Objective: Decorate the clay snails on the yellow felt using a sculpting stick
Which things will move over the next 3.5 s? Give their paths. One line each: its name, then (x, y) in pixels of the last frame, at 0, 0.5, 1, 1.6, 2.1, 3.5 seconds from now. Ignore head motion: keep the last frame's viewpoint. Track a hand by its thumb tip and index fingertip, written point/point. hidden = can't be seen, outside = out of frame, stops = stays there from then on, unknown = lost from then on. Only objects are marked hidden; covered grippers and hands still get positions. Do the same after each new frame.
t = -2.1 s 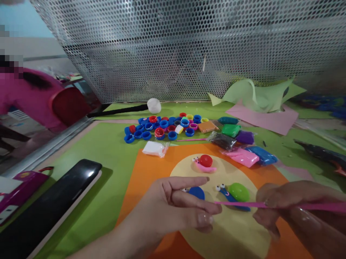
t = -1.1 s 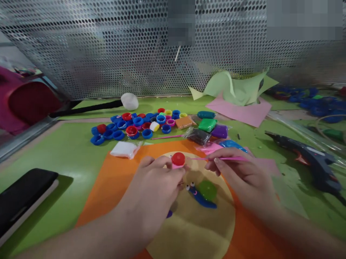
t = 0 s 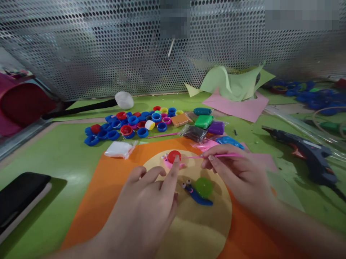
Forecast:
left hand: (166, 189)/(176, 165) (168, 191)/(181, 166) (164, 194)/(189, 162) (166, 188)/(183, 153) (167, 190)/(188, 153) (172, 181)/(188, 150)

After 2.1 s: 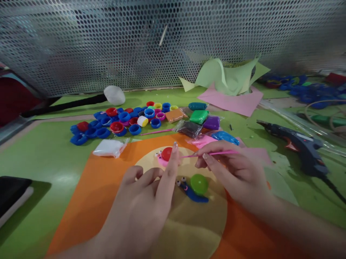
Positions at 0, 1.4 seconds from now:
left hand: (160, 190)/(181, 150) (166, 180)/(182, 146)

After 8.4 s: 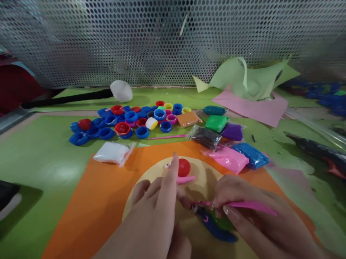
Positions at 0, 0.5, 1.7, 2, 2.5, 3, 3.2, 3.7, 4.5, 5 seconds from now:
pink sculpting stick: (235, 204) (236, 205) (235, 201) (235, 200) (234, 200) (234, 200) (234, 200) (236, 196) (240, 196) (255, 144)
left hand: (172, 223)/(183, 154) (166, 225)/(188, 160) (167, 227)/(182, 156) (166, 228)/(181, 154) (167, 232)/(185, 161) (167, 231)/(185, 159) (165, 233)/(183, 160) (166, 247)/(178, 173) (164, 250)/(178, 178) unknown
right hand: (226, 205)/(216, 215) (226, 206)/(218, 216) (227, 203)/(219, 213) (226, 202)/(218, 213) (225, 202)/(218, 212) (224, 200)/(217, 210) (225, 201)/(219, 211) (227, 197)/(222, 210) (233, 197)/(222, 201) (242, 171)/(238, 164)

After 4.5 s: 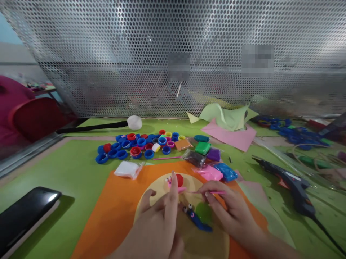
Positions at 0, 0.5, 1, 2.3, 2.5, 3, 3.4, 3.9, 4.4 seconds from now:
pink sculpting stick: (211, 193) (218, 161) (211, 159) (212, 207) (216, 201) (213, 204) (210, 207) (217, 199) (221, 199)
black clay packet: (195, 158) (195, 158) (197, 163) (180, 207) (183, 205) (182, 206) (181, 206) (184, 200) (186, 203)
right hand: (208, 194)/(201, 196) (213, 178)/(210, 174) (200, 171)/(202, 162) (198, 215)/(195, 229) (200, 213)/(198, 223) (199, 213)/(194, 229) (199, 219)/(193, 231) (200, 210)/(195, 222) (202, 209)/(201, 222)

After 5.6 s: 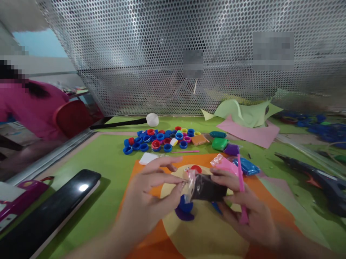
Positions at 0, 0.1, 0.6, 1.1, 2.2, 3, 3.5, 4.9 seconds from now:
pink sculpting stick: (242, 187) (243, 178) (241, 171) (241, 162) (229, 157) stops
black clay packet: (208, 188) (210, 179) (212, 173) (215, 163) (208, 157) stops
left hand: (179, 183)/(188, 187) (180, 181)/(189, 181) (185, 178)/(189, 163) (190, 201)/(193, 199) (190, 185)/(190, 199) (196, 205)/(188, 200) (194, 190)/(195, 194) (193, 193)/(189, 196)
right hand: (223, 196)/(224, 205) (224, 190)/(226, 195) (222, 184)/(227, 181) (223, 174)/(231, 170) (220, 174)/(218, 166) stops

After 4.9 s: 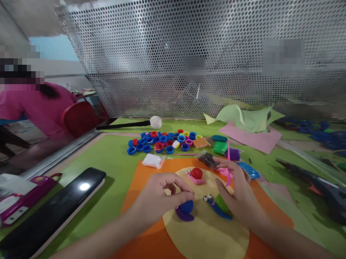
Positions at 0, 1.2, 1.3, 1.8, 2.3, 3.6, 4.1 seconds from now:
left hand: (194, 193)/(190, 196) (189, 184)/(193, 185) (191, 188)/(191, 189) (189, 183)/(192, 183) (188, 180)/(191, 184) (189, 182)/(191, 185) (191, 177)/(193, 187)

